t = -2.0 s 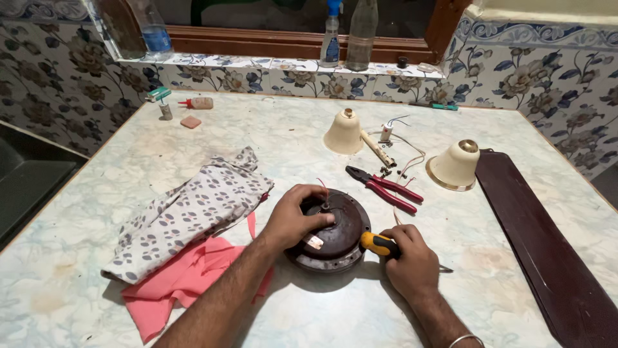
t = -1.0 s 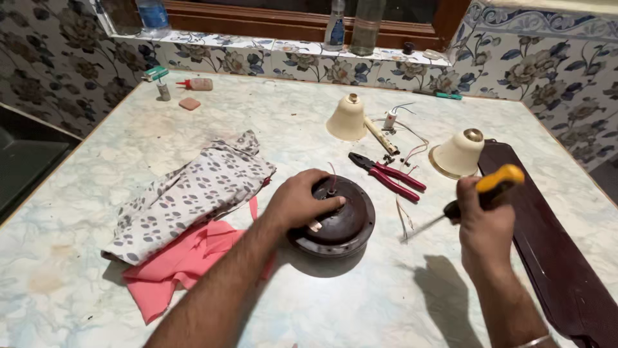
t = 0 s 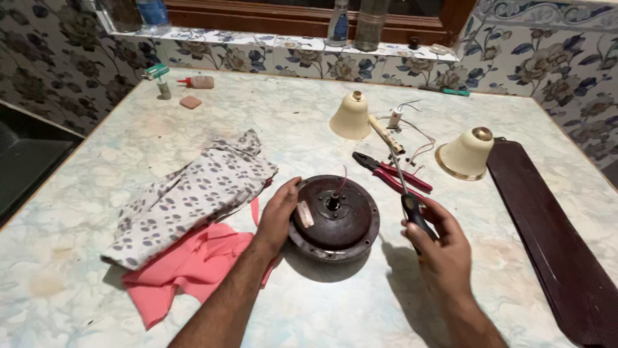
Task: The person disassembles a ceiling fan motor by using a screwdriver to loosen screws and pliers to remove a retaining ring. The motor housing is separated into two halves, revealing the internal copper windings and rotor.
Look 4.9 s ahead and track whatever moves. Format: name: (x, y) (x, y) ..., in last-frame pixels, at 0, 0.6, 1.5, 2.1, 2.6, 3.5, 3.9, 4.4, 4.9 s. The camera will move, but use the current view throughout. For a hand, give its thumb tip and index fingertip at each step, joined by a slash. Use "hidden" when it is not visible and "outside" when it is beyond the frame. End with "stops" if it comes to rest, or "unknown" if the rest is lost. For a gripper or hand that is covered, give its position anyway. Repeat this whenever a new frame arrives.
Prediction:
yellow and black screwdriver: (409, 201) (421, 206) (402, 166) (354, 122) (320, 146) (383, 218) (401, 199) (389, 155) (359, 137)
left hand: (291, 186)/(301, 181) (296, 187)/(304, 181) (307, 193)/(306, 181) (288, 186)/(303, 181) (284, 186)/(303, 180) (287, 185)/(306, 180) stops
right hand: (413, 233)/(423, 207) (408, 218)/(419, 203) (385, 173)/(391, 163) (335, 142)/(344, 126) (307, 167)/(316, 149) (360, 225)/(372, 206) (386, 206)/(399, 191) (375, 164)/(383, 154) (343, 151)/(354, 135)

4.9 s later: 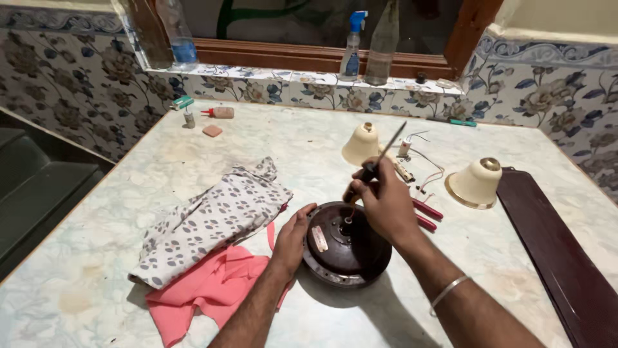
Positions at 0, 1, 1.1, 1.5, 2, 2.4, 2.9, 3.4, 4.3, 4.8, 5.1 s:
dark brown round fan motor: (347, 243) (351, 244) (351, 242) (339, 226) (337, 220) stops
yellow and black screwdriver: (371, 168) (401, 253) (402, 251) (385, 233) (414, 267) (417, 290) (424, 274) (424, 275) (425, 276) (426, 276) (427, 290)
left hand: (301, 209)/(315, 205) (308, 207)/(325, 213) (308, 206)/(322, 210) (294, 191)/(310, 196) (294, 191)/(311, 194) (304, 193)/(308, 189) stops
right hand: (355, 181)/(365, 166) (370, 286)/(390, 240) (371, 285)/(392, 238) (356, 265)/(376, 223) (414, 283)/(405, 275) (422, 290)/(407, 298) (431, 275)/(419, 279) (426, 274)/(435, 298) (422, 286)/(433, 289) (422, 284)/(432, 291) (427, 292)/(441, 316)

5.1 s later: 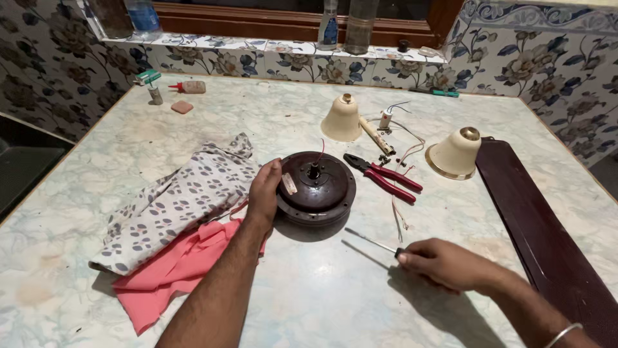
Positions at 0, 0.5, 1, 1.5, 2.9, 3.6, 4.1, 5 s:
yellow and black screwdriver: (400, 253) (396, 249) (400, 239) (400, 240) (399, 244) (395, 245) stops
right hand: (400, 255)/(412, 276) (397, 249)/(408, 273) (398, 242)/(405, 259) (395, 249)/(403, 251) (399, 244)/(407, 267) (389, 253)/(400, 259) (389, 253)/(405, 258) (390, 244)/(399, 270)

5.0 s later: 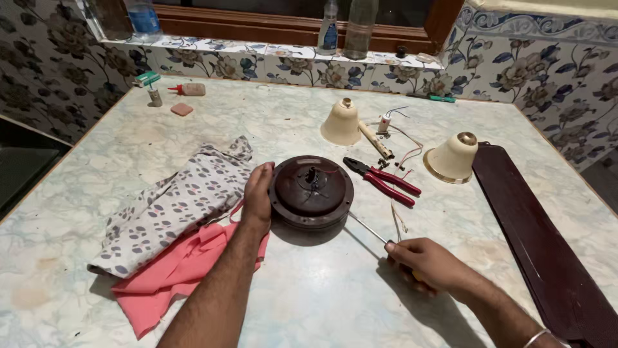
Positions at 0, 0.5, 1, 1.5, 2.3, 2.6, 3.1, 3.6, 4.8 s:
yellow and black screwdriver: (390, 246) (397, 234) (399, 233) (393, 247) (391, 244) (393, 242) (394, 244) (383, 259) (391, 246)
left hand: (266, 166)/(274, 162) (274, 165)/(285, 163) (274, 165)/(283, 164) (272, 165)/(285, 165) (273, 167)/(281, 164) (274, 165)/(286, 164) (271, 165)/(284, 165) (265, 166)/(275, 171) (273, 166)/(287, 169)
right hand: (388, 245)/(396, 271) (391, 239)/(399, 247) (395, 242)/(408, 243) (393, 250)/(404, 272) (385, 248)/(397, 266) (387, 251)/(400, 255) (388, 253)/(403, 256) (384, 259)/(391, 284) (386, 254)/(401, 261)

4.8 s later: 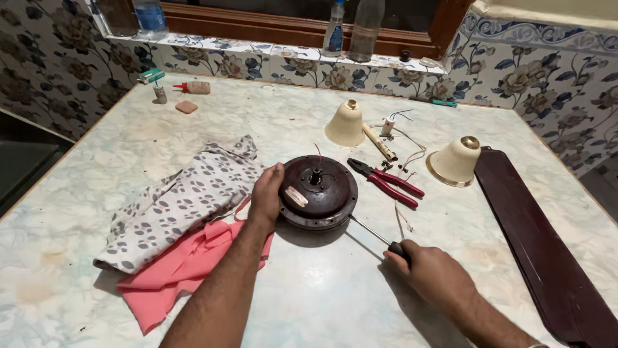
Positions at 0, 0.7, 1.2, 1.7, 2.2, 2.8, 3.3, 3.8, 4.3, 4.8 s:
yellow and black screwdriver: (394, 247) (392, 259) (388, 255) (388, 258) (388, 258) (397, 264) (391, 259) (392, 250) (396, 233) (392, 212)
left hand: (279, 164)/(292, 167) (261, 162)/(270, 173) (269, 164)/(283, 165) (273, 165)/(288, 166) (271, 165)/(285, 166) (266, 163)/(278, 162) (271, 163)/(283, 164) (273, 162)/(290, 164) stops
right hand: (389, 255)/(404, 263) (392, 261)/(402, 287) (385, 255)/(397, 282) (383, 265)/(397, 277) (383, 267)/(398, 274) (393, 270)/(402, 289) (387, 261)/(402, 287) (387, 253)/(394, 271) (405, 251)/(402, 237) (401, 225)/(399, 215)

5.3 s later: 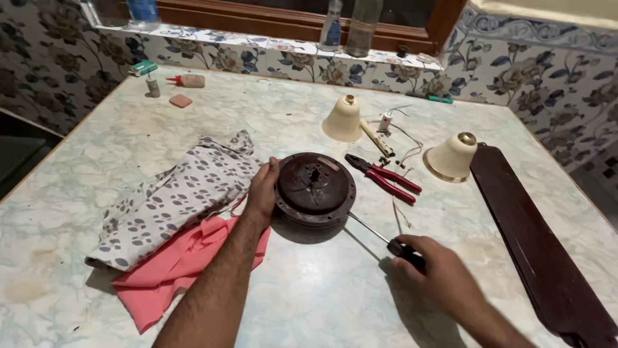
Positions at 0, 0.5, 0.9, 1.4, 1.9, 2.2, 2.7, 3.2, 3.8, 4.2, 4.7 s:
yellow and black screwdriver: (394, 246) (388, 258) (387, 254) (390, 253) (390, 267) (383, 262) (385, 258) (386, 249) (386, 231) (390, 252) (392, 232)
left hand: (271, 157)/(289, 162) (270, 160)/(286, 162) (266, 158)/(284, 161) (265, 159)/(285, 161) (257, 155)/(268, 171) (265, 159)/(283, 163) (293, 152)/(279, 164) (312, 149)/(292, 153) (308, 149)/(292, 156) (307, 147)/(295, 152) (308, 146)/(296, 153)
right hand: (398, 260)/(398, 240) (391, 246)/(382, 273) (380, 258)/(391, 264) (384, 259)/(392, 265) (384, 268)/(393, 291) (381, 263)/(392, 286) (385, 256)/(383, 277) (389, 255)/(382, 250) (393, 230)/(381, 220) (394, 254)/(390, 277) (392, 232)/(411, 258)

